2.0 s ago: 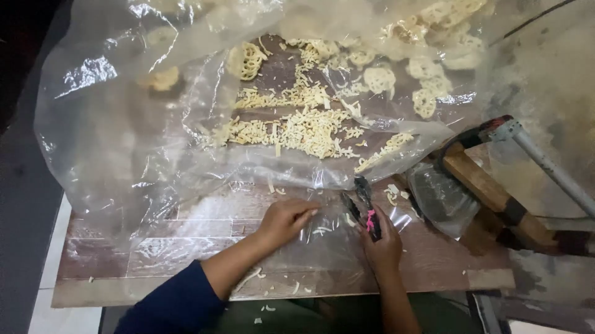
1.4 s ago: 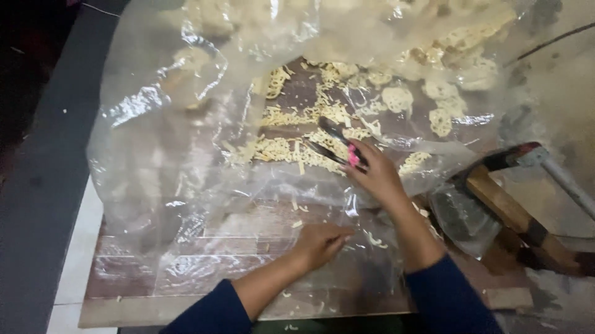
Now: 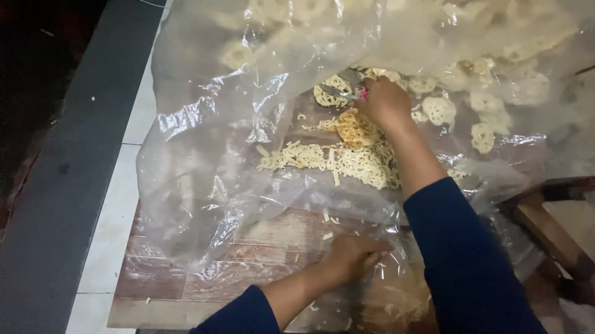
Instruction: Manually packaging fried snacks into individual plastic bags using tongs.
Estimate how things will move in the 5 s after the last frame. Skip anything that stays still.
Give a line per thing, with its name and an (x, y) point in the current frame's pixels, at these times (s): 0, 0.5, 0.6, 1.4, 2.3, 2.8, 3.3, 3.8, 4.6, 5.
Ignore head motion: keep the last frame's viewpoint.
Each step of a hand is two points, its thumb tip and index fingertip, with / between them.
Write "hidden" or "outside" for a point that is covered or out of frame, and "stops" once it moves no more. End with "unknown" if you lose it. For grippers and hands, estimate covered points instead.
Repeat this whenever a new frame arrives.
metal tongs with pink band: (349, 93) (408, 148) (400, 166) (441, 222) (395, 254) (391, 187) (408, 180) (438, 262) (408, 265) (429, 278)
small clear plastic bag: (390, 271) (391, 273) (389, 271) (401, 283) (384, 270) (366, 252) (370, 254) (399, 271) (392, 257) (412, 262)
orange-brown round cracker: (354, 128) (354, 128) (354, 128) (457, 213) (398, 244) (368, 235) (371, 240) (412, 270) (442, 283) (418, 258)
pale round lattice cracker: (332, 92) (336, 130) (336, 130) (336, 130) (336, 130) (336, 130) (374, 145) (399, 226) (379, 239) (401, 246)
left hand: (377, 256)/(388, 249) (376, 253)/(384, 249) (376, 251)/(384, 248) (372, 260)/(382, 251) (383, 245)/(389, 227) (339, 214)/(348, 199) (343, 218)/(352, 202) (381, 237)/(390, 218) (434, 306)/(450, 298) (393, 250)/(373, 217)
right hand: (358, 103)/(369, 89) (414, 166)/(423, 148) (405, 183)/(410, 169) (436, 241)/(443, 221) (398, 270)/(395, 254) (400, 200)/(411, 178) (405, 202)/(408, 185) (443, 291)/(442, 271) (415, 296)/(411, 279) (432, 302)/(428, 282)

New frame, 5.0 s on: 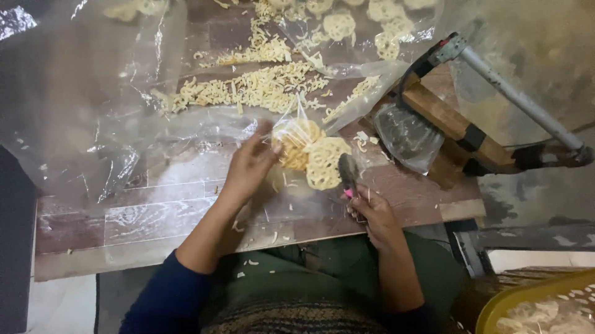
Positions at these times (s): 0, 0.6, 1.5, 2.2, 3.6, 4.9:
metal tongs with pink band: (349, 182) (364, 197) (346, 104) hidden (375, 164) hidden
small clear plastic bag: (311, 160) (312, 186) (279, 181) (282, 178) (291, 182) (351, 188)
orange-brown round cracker: (294, 143) (299, 188) hidden hidden hidden hidden
pale round lattice cracker: (327, 163) (316, 191) (273, 177) (273, 180) (281, 184) hidden
whitish lattice cracker: (339, 26) (339, 26) (339, 26) (339, 26) (339, 163) (354, 184)
left hand: (286, 149)/(273, 129) (282, 170)/(297, 158) (274, 180)/(280, 158) (270, 185)/(280, 160) (276, 197)/(285, 163) (351, 200)/(350, 170)
right hand: (352, 201)/(350, 187) (372, 211)/(362, 193) (350, 108)/(358, 98) (356, 54)/(362, 47) (397, 166)/(388, 159) (373, 167)/(363, 162)

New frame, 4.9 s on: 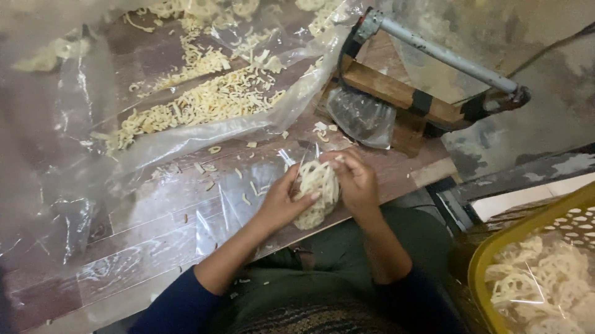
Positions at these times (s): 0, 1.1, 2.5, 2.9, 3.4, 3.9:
small clear plastic bag: (316, 188) (336, 172) (391, 111) (393, 108) (406, 133) (362, 161)
whitish lattice cracker: (317, 184) (338, 176) (400, 103) (403, 97) (417, 129) (369, 157)
left hand: (319, 200)/(312, 169) (330, 148)/(334, 141) (386, 60)/(387, 57) (389, 55)/(389, 56) (406, 120)/(404, 116) (332, 135)/(329, 133)
right hand: (332, 163)/(322, 158) (369, 156)/(361, 150) (457, 95)/(452, 98) (461, 90)/(455, 91) (439, 114)/(449, 111) (394, 163)/(395, 160)

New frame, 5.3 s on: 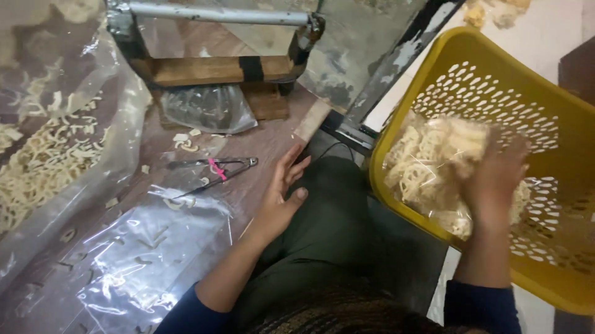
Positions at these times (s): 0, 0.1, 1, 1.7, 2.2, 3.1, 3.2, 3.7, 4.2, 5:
small clear plastic bag: (158, 250) (158, 250) (158, 250) (158, 250) (158, 250) (158, 250) (154, 238) (157, 228) (167, 222) (170, 223)
left hand: (309, 189)/(297, 148) (312, 190)/(303, 151) (199, 245)/(192, 218) (187, 243)/(186, 231) (136, 244)/(101, 227) (156, 256)/(116, 227) (122, 256)/(111, 237) (120, 257)/(113, 245) (110, 259)/(108, 256) (108, 261)/(103, 260)
right hand: (452, 166)/(498, 127) (411, 181)/(427, 138) (289, 167)/(299, 145) (219, 173)/(219, 140) (189, 231)/(164, 203) (161, 222)/(174, 220) (166, 225)/(167, 223) (179, 213)/(174, 219) (213, 184)/(209, 181) (216, 184)/(211, 181)

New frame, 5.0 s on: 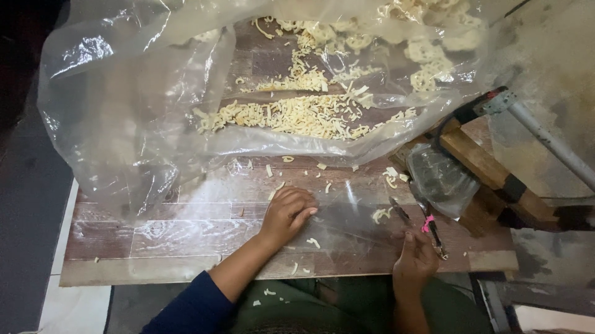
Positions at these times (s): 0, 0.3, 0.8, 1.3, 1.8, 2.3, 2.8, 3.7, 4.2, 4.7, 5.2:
small clear plastic bag: (358, 227) (357, 228) (354, 228) (345, 224) (344, 228) (339, 227) (339, 232) (328, 225) (325, 223) (322, 220) (313, 208)
left hand: (317, 211)/(313, 207) (317, 210)/(314, 207) (318, 211)/(316, 208) (307, 201)/(303, 213) (304, 204)/(295, 223) (301, 201)/(299, 209) (328, 241)/(311, 247) (340, 265)/(355, 259) (331, 259)/(349, 245) (339, 251)/(345, 240) (330, 236)/(336, 228)
right hand: (408, 237)/(407, 231) (407, 238)/(406, 233) (407, 237)/(405, 234) (399, 240)/(394, 238) (394, 241)/(393, 236) (390, 234)/(412, 219) (333, 257)/(337, 264) (356, 254)/(358, 241) (350, 259)/(369, 235) (336, 263)/(336, 256) (378, 237)/(376, 238)

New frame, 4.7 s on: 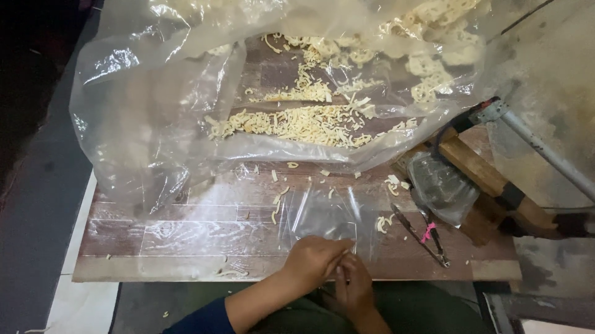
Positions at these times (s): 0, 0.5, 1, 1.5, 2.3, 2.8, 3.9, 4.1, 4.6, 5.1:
metal tongs with pink band: (424, 232) (424, 232) (424, 232) (425, 225) (418, 226) (376, 162) hidden hidden (349, 75) (336, 103)
small clear plastic bag: (325, 223) (318, 210) (314, 208) (314, 206) (317, 212) (330, 201) (340, 203) (342, 203) (343, 208) (339, 216)
pale oval lattice cracker: hidden hidden hidden hidden hidden hidden hidden hidden (311, 80) (325, 84)
left hand: (342, 254)/(349, 243) (333, 239)/(340, 231) (334, 246)/(341, 237) (333, 244)/(341, 236) (327, 231)/(337, 223) (331, 202)/(338, 197) stops
right hand: (339, 268)/(340, 261) (381, 243)/(379, 244) (385, 231)/(405, 209) (387, 229)/(405, 210) (410, 240)/(434, 224) (372, 188)/(385, 162) (379, 17)/(392, 23) (363, 38)/(375, 45) (359, 94)/(368, 80) (350, 124)/(360, 106)

